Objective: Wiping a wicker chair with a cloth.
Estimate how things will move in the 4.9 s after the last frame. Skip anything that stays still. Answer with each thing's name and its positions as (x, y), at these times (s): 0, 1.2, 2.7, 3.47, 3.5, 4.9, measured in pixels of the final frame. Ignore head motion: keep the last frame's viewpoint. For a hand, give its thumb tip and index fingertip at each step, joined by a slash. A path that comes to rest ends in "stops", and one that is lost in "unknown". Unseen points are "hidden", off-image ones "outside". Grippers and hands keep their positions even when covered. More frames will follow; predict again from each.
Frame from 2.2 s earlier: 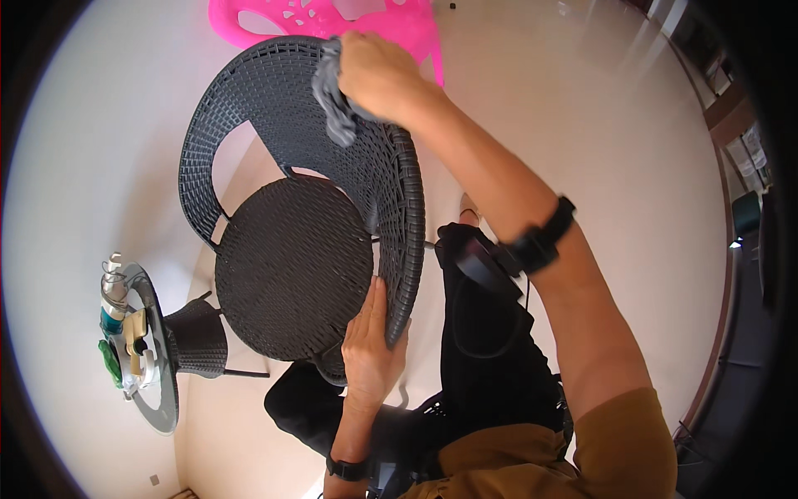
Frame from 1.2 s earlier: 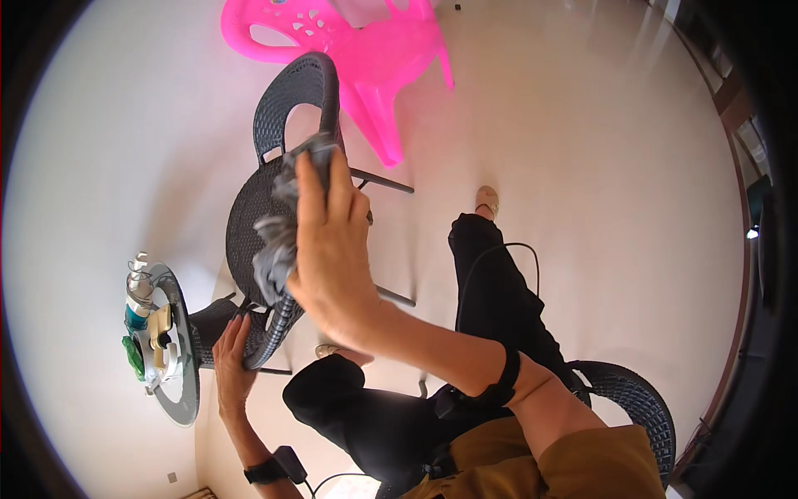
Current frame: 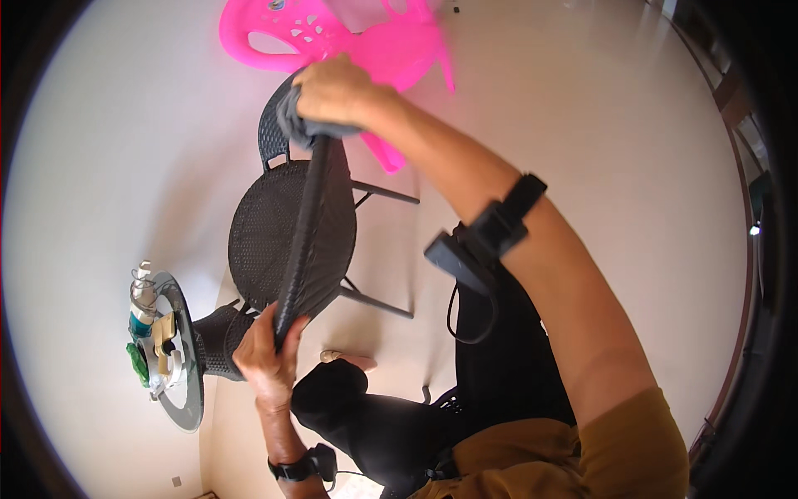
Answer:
black wicker chair: (297, 215) (304, 242) (306, 241) (299, 229) (301, 224) (294, 224)
gray striped cloth: (303, 119) (336, 124) (336, 116) (297, 322) (301, 312) (362, 171)
left hand: (302, 321)/(275, 308) (274, 377)/(251, 373) (273, 385)/(243, 375) (277, 382)/(251, 370) (278, 380)/(253, 364) (291, 260)/(272, 245)
right hand: (304, 101)/(303, 98) (329, 106)/(324, 101) (333, 104)/(327, 99) (282, 360)/(306, 273) (284, 349)/(315, 254) (345, 178)/(347, 183)

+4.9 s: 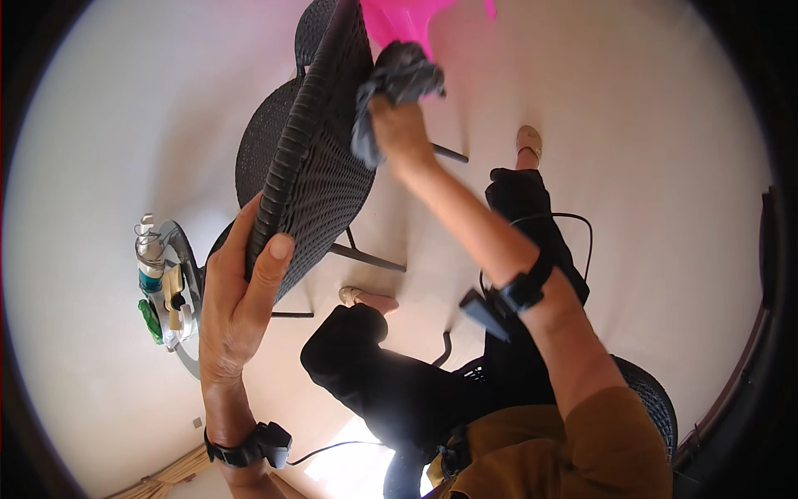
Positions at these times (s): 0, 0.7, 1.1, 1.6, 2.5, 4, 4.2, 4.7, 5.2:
black wicker chair: (305, 156) (308, 147) (242, 172) (262, 221) (239, 272) (226, 255) (224, 233) (271, 230) (262, 233)
gray striped cloth: (393, 90) (340, 255) (373, 151) (328, 252) (286, 320) (254, 280) (231, 293) (243, 265) (241, 274)
left hand: (285, 230)/(268, 195) (295, 212)/(280, 178) (296, 205)/(258, 200) (386, 297)/(348, 279) (286, 331)/(289, 307) (310, 298)/(262, 287) (268, 309)/(252, 307) (226, 251)/(222, 250) (222, 264)/(224, 257)
right hand: (371, 99)/(374, 104) (328, 237)/(330, 226) (347, 134)/(342, 122) (351, 256)/(341, 244) (176, 266)/(166, 248) (210, 238)/(281, 213) (231, 211)/(293, 199) (264, 159)/(323, 168) (252, 164)/(311, 170)

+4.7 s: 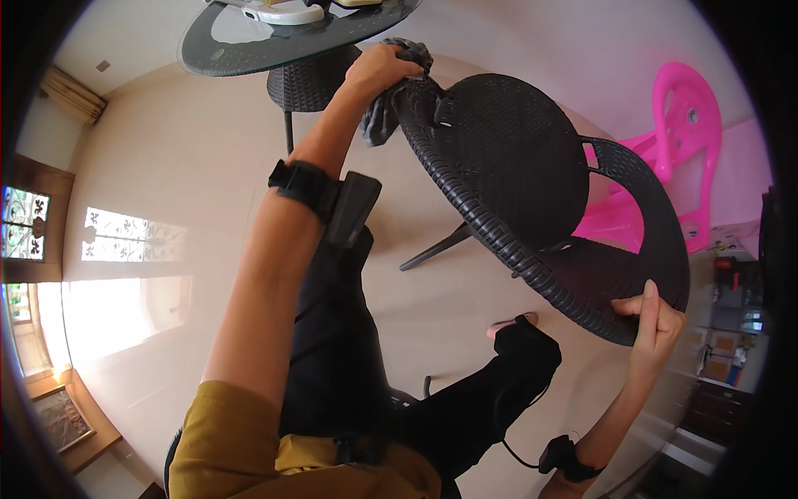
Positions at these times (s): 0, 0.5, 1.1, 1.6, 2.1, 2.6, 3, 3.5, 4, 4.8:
black wicker chair: (517, 181) (531, 185) (527, 192) (521, 177) (522, 175) (534, 184) (541, 187) (563, 170) (526, 145) (528, 149)
gray striped cloth: (393, 90) (393, 95) (486, 254) (411, 116) (456, 154) (576, 291) (499, 233) (446, 190) (436, 203) (434, 197)
left hand: (419, 71)/(403, 57) (412, 71)/(408, 67) (460, 224)/(466, 214) (410, 90)/(421, 88) (474, 149)/(470, 142) (564, 260)/(563, 250) (481, 203)/(496, 191) (441, 163)/(443, 165) (425, 191)/(418, 197) (438, 201)/(428, 193)
right hand: (651, 282)/(627, 304) (651, 273)/(626, 295) (654, 269)/(624, 292) (661, 271)/(629, 295) (662, 237)/(628, 263) (646, 222)/(620, 245) (647, 224)/(620, 249) (646, 175)/(622, 204) (660, 176)/(630, 205) (659, 180)/(630, 208)

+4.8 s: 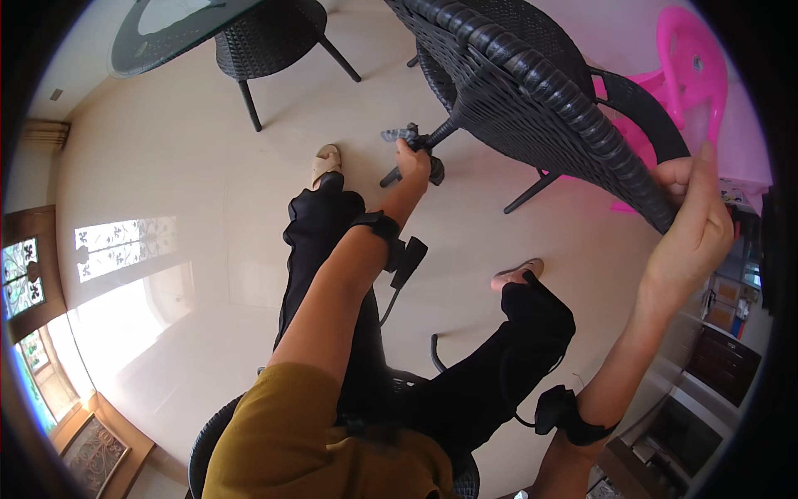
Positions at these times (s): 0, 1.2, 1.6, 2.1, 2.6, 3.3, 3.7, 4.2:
black wicker chair: (524, 87) (555, 108) (632, 194) (674, 275) (672, 167) (616, 154) (609, 155) (623, 222)
gray striped cloth: (416, 145) (556, 269) (528, 299) (571, 339) (656, 239) (678, 214) (660, 220) (570, 299)
left hand: (422, 149)/(410, 140) (541, 278)/(552, 254) (489, 321)/(516, 306) (547, 339)/(628, 336) (626, 162)/(598, 120) (663, 159)/(605, 157) (598, 91)/(546, 92) outside
right hand: (702, 147)/(661, 172) (693, 133)/(652, 157) (711, 175)/(659, 154) (553, 353)/(571, 280) (614, 229)/(682, 222) (685, 216)/(691, 192) (666, 221)/(677, 204) (540, 306)/(591, 287)

